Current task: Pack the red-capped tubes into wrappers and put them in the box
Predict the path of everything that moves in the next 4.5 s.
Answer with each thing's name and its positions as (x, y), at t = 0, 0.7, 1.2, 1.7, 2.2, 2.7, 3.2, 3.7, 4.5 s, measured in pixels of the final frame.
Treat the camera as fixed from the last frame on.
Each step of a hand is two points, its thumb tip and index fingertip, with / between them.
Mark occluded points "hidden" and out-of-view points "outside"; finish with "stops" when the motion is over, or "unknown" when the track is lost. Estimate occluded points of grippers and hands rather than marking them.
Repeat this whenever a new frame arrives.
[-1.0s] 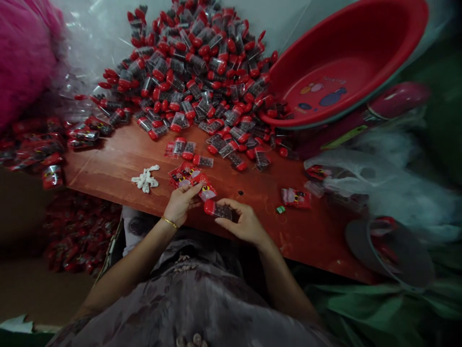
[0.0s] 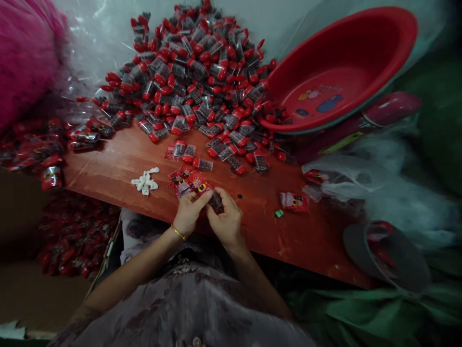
red-capped clear tube: (214, 200) (196, 194) (95, 201) hidden hidden hidden hidden hidden hidden
red printed wrapper: (200, 187) (191, 189) (94, 201) hidden hidden hidden hidden hidden hidden
red-capped clear tube: (203, 165) (203, 165) (199, 163) (191, 171) (200, 171) (212, 170) (226, 169) (226, 176) (223, 188)
red printed wrapper: hidden hidden hidden (184, 187) (183, 181) (188, 168) (192, 173) (192, 178) (191, 178)
left hand: (212, 191)/(210, 191) (203, 189)/(204, 194) (107, 197)/(114, 197) unknown
right hand: (207, 202)/(210, 189) (205, 198)/(205, 202) (202, 171)/(199, 163) (193, 179)/(191, 178) (192, 178)/(189, 176) (197, 175)/(197, 163) (202, 176)/(199, 185) (223, 181)/(231, 172) (224, 194)/(222, 190)

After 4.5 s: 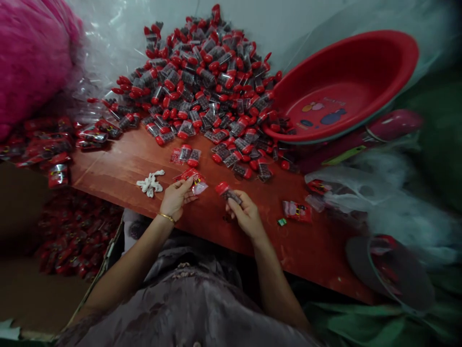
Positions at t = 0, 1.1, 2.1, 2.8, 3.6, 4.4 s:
red-capped clear tube: (229, 194) (214, 197) (195, 195) (193, 186) hidden hidden
red printed wrapper: hidden hidden hidden hidden (185, 186) (195, 178)
left hand: (196, 177)/(190, 184) (212, 192)/(207, 190) (199, 185)/(204, 190) (201, 188)/(201, 194) (71, 224)/(76, 221) (197, 180)/(197, 180)

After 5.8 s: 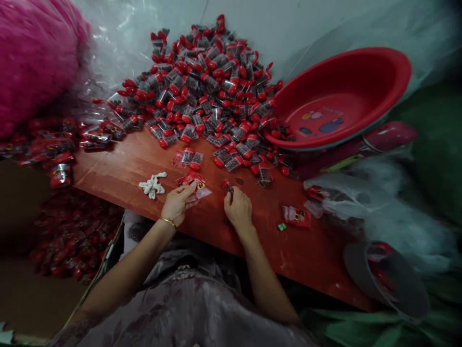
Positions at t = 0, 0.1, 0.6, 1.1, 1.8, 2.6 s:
red-capped clear tube: (229, 188) (229, 194) (215, 208) (214, 206) (208, 197) (204, 192)
left hand: (200, 183)/(195, 188) (200, 183)/(196, 187) (205, 187)/(200, 193) (210, 194)/(203, 195) (212, 190)/(212, 196) (209, 188)/(209, 190)
right hand: (229, 195)/(229, 191) (231, 199)/(228, 194) (222, 212)/(215, 212) (221, 208)/(214, 208) (211, 202)/(208, 198) (205, 203)/(208, 207)

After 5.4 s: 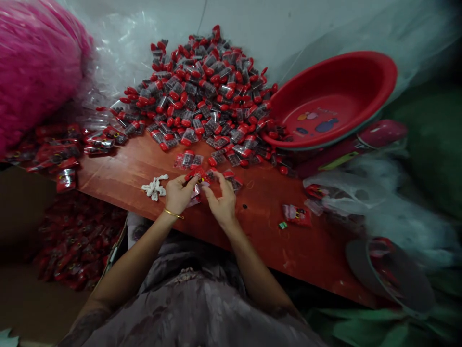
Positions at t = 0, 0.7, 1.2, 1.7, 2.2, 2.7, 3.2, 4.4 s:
red-capped clear tube: (233, 180) (233, 180) (233, 180) (233, 180) (233, 180) (233, 180) (236, 186) (222, 202)
red printed wrapper: (200, 177) (215, 177) (211, 178) (223, 173) (210, 173) (201, 173) (204, 178) (205, 187)
red printed wrapper: hidden hidden (214, 201) (222, 202) (215, 208) (229, 217) stops
right hand: (205, 186)/(206, 176) (219, 182)/(214, 191) (209, 189)/(207, 192) (228, 177)/(221, 182) (215, 177)/(210, 183) (226, 187)/(224, 183) (233, 185)/(233, 179) (213, 203)/(216, 206)

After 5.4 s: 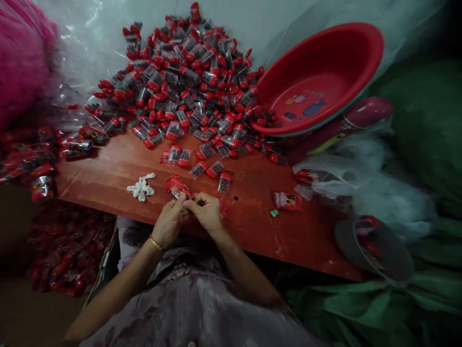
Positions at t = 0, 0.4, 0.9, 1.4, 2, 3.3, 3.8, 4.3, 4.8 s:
red-capped clear tube: (224, 182) (224, 181) (226, 179) (226, 179) (226, 179) (219, 206) (211, 209) (209, 204) (204, 200)
red printed wrapper: (223, 210) (223, 210) (217, 209) (213, 198) (205, 192) (194, 188) (197, 193) (191, 189) (188, 184)
left hand: (189, 195)/(192, 203) (35, 233)/(69, 217) (198, 209)/(198, 204) (199, 197)/(207, 195) (203, 204)/(201, 199) (196, 186)/(195, 192) (200, 193)/(200, 195) (205, 198)/(202, 198) (202, 187)/(203, 190)
right hand: (184, 199)/(193, 209) (218, 185)/(228, 175) (222, 207)/(222, 208) (229, 204)/(224, 197) (214, 192)/(209, 202) (221, 212)/(217, 208) (212, 215)/(210, 214) (208, 209)/(206, 203) (199, 207)/(196, 203)

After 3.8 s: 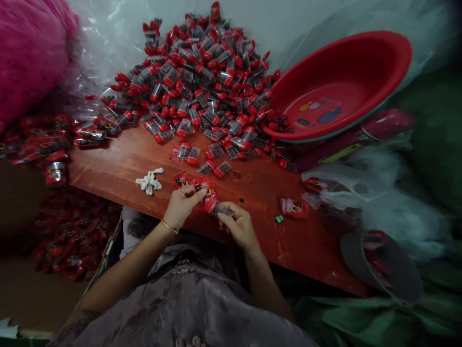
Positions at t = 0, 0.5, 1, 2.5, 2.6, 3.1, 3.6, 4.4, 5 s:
red-capped clear tube: (218, 208) (217, 203) (212, 199) (201, 198) (199, 199) (187, 200) (185, 199) hidden hidden
red printed wrapper: (206, 191) (200, 185) (199, 179) (196, 191) (195, 190) (172, 192) (174, 192) hidden hidden
left hand: (209, 190)/(208, 193) (214, 196)/(210, 196) (212, 185)/(212, 189) (212, 194)/(217, 201) (207, 195)/(211, 201) (191, 204)/(192, 200) (192, 202)/(194, 209) (75, 218)/(92, 209) (182, 176)/(185, 176)
right hand: (219, 214)/(217, 212) (215, 207)/(213, 201) (206, 205)/(204, 201) (198, 210)/(206, 213) (192, 211)/(205, 215) (183, 211)/(189, 192) (185, 208)/(184, 198) (181, 185)/(177, 179) (187, 185)/(192, 167)

